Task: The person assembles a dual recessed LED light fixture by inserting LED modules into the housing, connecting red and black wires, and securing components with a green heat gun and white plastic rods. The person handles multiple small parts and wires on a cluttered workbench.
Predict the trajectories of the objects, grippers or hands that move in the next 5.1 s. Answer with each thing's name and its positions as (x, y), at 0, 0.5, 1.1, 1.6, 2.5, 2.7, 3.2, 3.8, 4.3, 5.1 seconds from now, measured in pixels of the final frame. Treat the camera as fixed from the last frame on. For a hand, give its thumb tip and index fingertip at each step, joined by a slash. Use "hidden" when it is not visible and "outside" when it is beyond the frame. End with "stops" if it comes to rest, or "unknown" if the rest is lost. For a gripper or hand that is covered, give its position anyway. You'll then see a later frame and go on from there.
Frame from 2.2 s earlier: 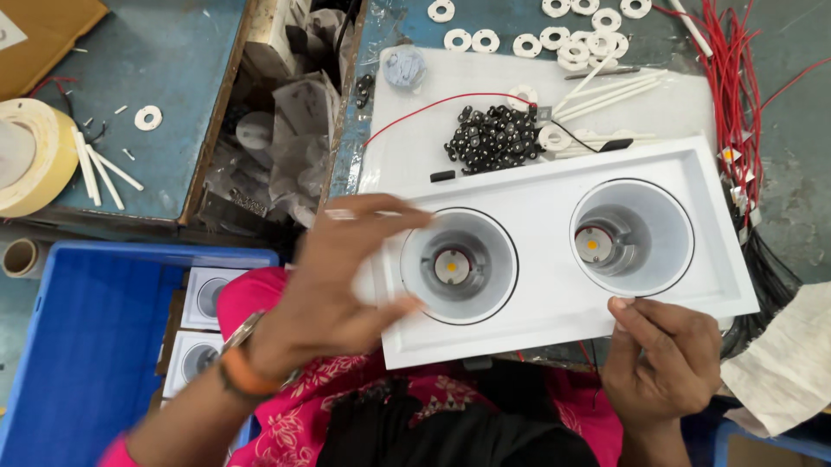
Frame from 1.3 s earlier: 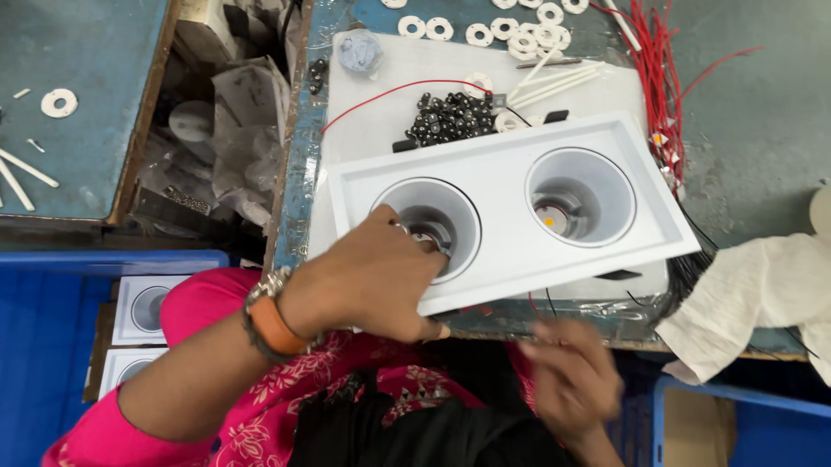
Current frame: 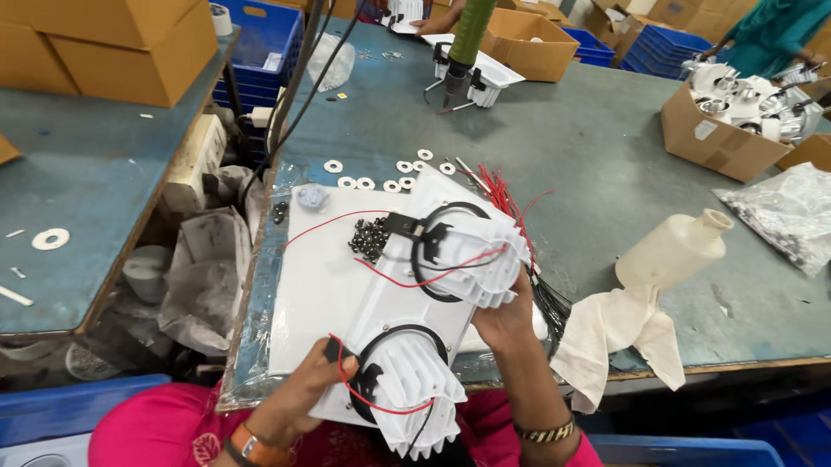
white dual LED light fixture: (418, 305) (433, 338) (402, 329) stops
red and black wire pair: (370, 405) (361, 348) (361, 348) (356, 300) (351, 237) (353, 253) (407, 281) (424, 311) (434, 325) (429, 328)
white sleeve tube: hidden hidden hidden hidden hidden hidden (496, 222) (533, 337) (577, 310) (529, 278)
left hand: (354, 357)/(359, 347) (477, 373)/(519, 391) outside (336, 325)/(342, 300) (362, 264)/(365, 251) (362, 284)/(363, 268) (417, 309)/(415, 310) (437, 337)/(428, 339) (435, 343)/(430, 343) (432, 341)/(430, 343)
right hand: (515, 248)/(483, 230) (377, 259)/(374, 269) (401, 336)/(369, 324) (397, 298)/(386, 297) (469, 218)/(471, 216) (478, 255)/(476, 249) (514, 235)/(517, 231) (486, 327)/(497, 319) (507, 312)/(515, 305) (515, 302)/(505, 285)

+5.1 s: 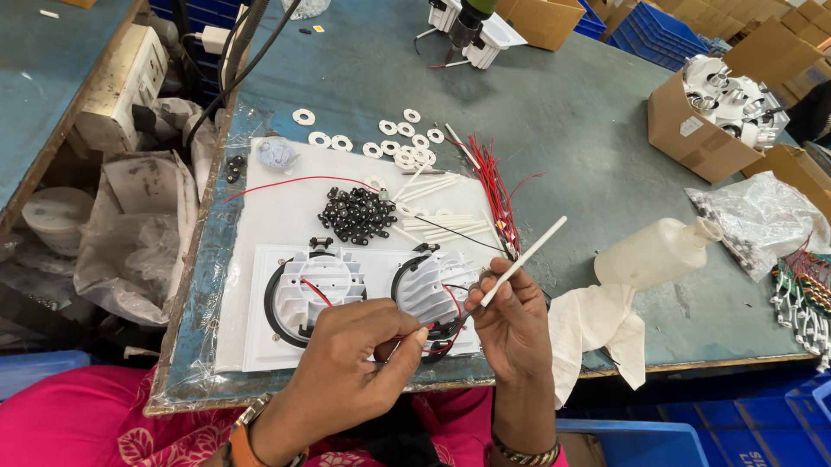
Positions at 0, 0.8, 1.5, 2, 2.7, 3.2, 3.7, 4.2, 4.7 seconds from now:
red and black wire pair: (423, 328) (439, 320) (384, 270) (338, 266) (438, 207) (439, 205) (449, 207) (446, 227) (451, 219)
white sleeve tube: (523, 261) (507, 278) (535, 239) (418, 213) (374, 262) hidden hidden hidden (369, 258)
left hand: (420, 337)/(416, 339) (432, 332)/(430, 325) (345, 293)/(360, 254) (344, 282)/(349, 260) (329, 276)/(343, 242) (396, 246)/(383, 246) (391, 242)/(385, 244) (400, 257)/(391, 259) (368, 294)/(361, 260)
right hand: (504, 286)/(496, 266) (478, 304)/(476, 287) (437, 238)/(458, 229) (360, 252)/(360, 236) (342, 279)/(338, 261) (371, 269)/(376, 233) (359, 275)/(367, 223) (439, 255)/(431, 232) (434, 224)/(431, 226)

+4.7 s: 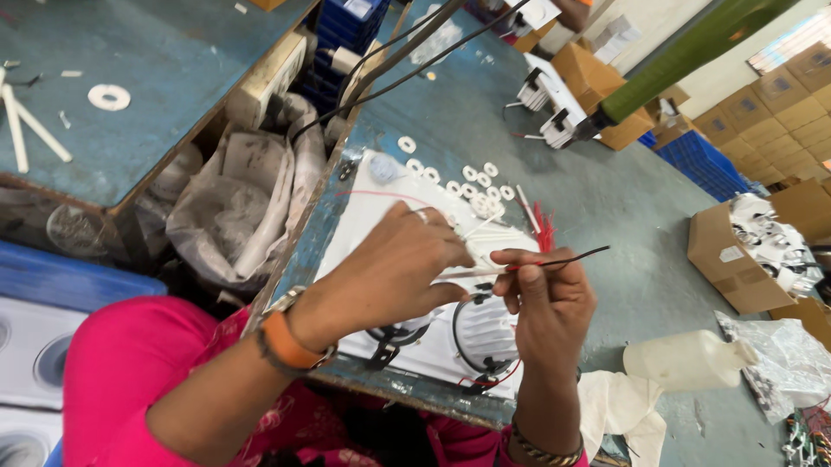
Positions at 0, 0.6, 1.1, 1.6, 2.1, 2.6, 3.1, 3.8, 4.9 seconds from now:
red and black wire pair: (556, 262) (563, 268) (563, 277) (546, 312) (544, 326) (556, 333) (534, 331) (528, 329) (445, 385)
white sleeve tube: (470, 272) (459, 282) (451, 282) (447, 303) (449, 319) (454, 319) (446, 317) (443, 327) (406, 357)
left hand: (466, 302)/(466, 271) (464, 288)/(454, 282) (384, 312)/(387, 289) (387, 326)/(389, 310) (400, 288)/(416, 301) (426, 321)/(423, 309) (419, 302)/(426, 289) (435, 371)/(431, 304) (401, 361)/(422, 322)
right hand: (534, 261)/(528, 263) (540, 270)/(538, 266) (544, 281)/(539, 279) (530, 311)/(527, 311) (531, 327)/(526, 324) (542, 331)/(539, 329) (516, 332)/(515, 329) (502, 333)/(502, 329) (426, 387)/(427, 380)

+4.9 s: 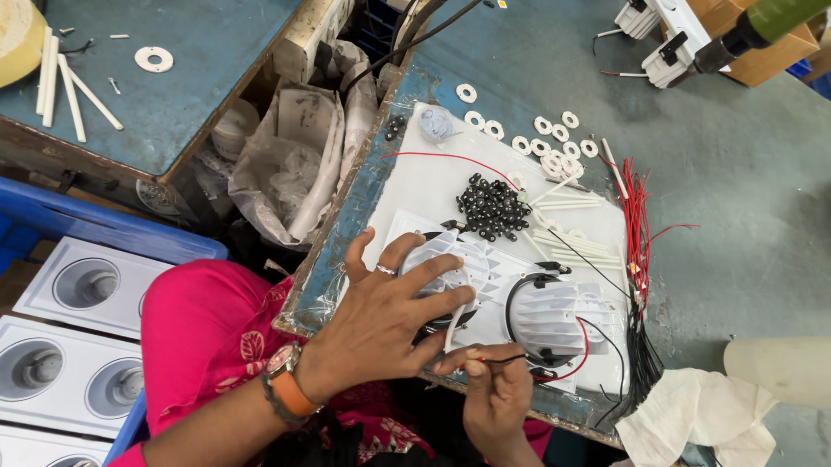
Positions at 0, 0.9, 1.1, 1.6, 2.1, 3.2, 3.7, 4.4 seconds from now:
red and black wire pair: (493, 361) (460, 412) stops
small black cable clamp: hidden hidden hidden hidden hidden (528, 221) (466, 258) (462, 259)
left hand: (444, 336)/(468, 297) (438, 334)/(462, 307) (438, 333)/(464, 306) (446, 332)/(468, 298) (445, 315)/(469, 292) (446, 320)/(468, 292) (444, 318)/(465, 290) (431, 318)/(453, 300)
right hand: (472, 362)/(473, 354) (497, 295)/(470, 270) (498, 292)/(472, 268) (502, 294)/(471, 266) (539, 204)/(535, 197) (535, 228)/(531, 218) (480, 274)/(474, 258) (478, 274)/(473, 258)

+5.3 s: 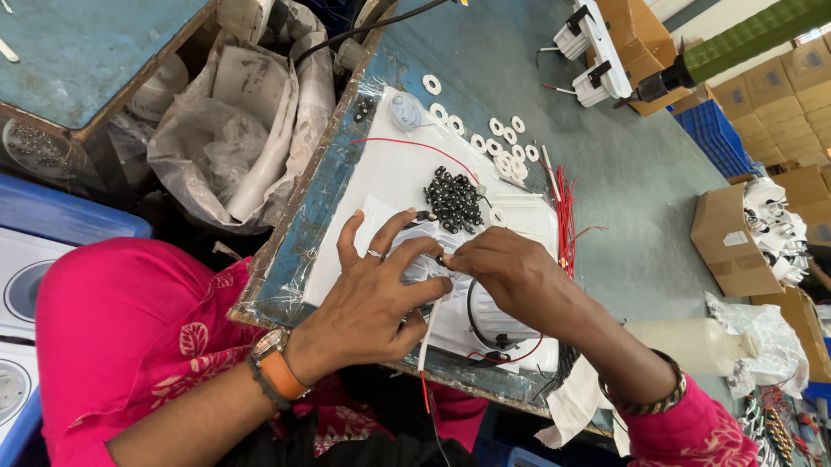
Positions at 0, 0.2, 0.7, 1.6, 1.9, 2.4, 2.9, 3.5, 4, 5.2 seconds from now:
white sleeve tube: (427, 331) (426, 331) (427, 326) (429, 321) (429, 323) (440, 331) (439, 342) (446, 345) (451, 350) (453, 341)
small black cable clamp: (443, 261) (441, 261) (442, 258) (443, 254) (442, 258) (444, 268) (446, 280) (446, 280) (452, 289) (453, 279)
green electric screwdriver: (740, 45) (740, 45) (740, 45) (740, 45) (740, 45) (740, 45) (740, 45) (740, 45) hidden (739, 233)
left hand: (418, 319)/(442, 295) (418, 320)/(443, 294) (415, 318)/(441, 293) (416, 317)/(446, 290) (412, 318)/(444, 292) (444, 281)/(443, 264) (436, 285)/(441, 278) (445, 294)/(438, 285) (456, 296)/(443, 290) (454, 284)/(442, 276)
right hand: (469, 274)/(454, 264) (465, 273)/(453, 263) (465, 270)/(452, 261) (458, 267)/(452, 259) (459, 269)/(453, 262) (461, 282)/(455, 277) (461, 289)/(472, 270) (462, 291)/(470, 269) unknown

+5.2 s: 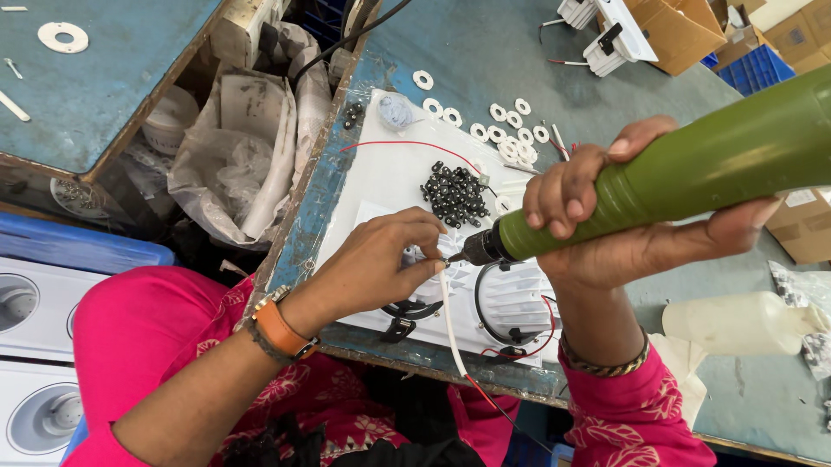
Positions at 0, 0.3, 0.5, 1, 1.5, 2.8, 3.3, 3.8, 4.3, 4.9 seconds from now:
white sleeve tube: (449, 324) (449, 324) (451, 323) (457, 320) (441, 309) stops
green electric screwdriver: (675, 171) (656, 161) (662, 160) (669, 171) (729, 157) (553, 74) (623, 72) hidden hidden (788, 97)
left hand: (440, 268)/(428, 262) (440, 268)/(427, 261) (440, 267)/(427, 261) (439, 267)/(424, 260) (446, 279)/(430, 244) (450, 279)/(434, 237) (451, 287)/(440, 235) (450, 291)/(435, 244) (449, 288)/(440, 248) (441, 288)/(439, 250)
right hand: (798, 221)/(616, 168) (776, 209)/(594, 175) (763, 215)/(580, 182) (767, 250)/(584, 194) (794, 204)/(623, 159) (734, 214)/(564, 150) (747, 224)/(569, 168) (682, 229)/(546, 165) (779, 220)/(611, 160) (747, 226)/(599, 169)

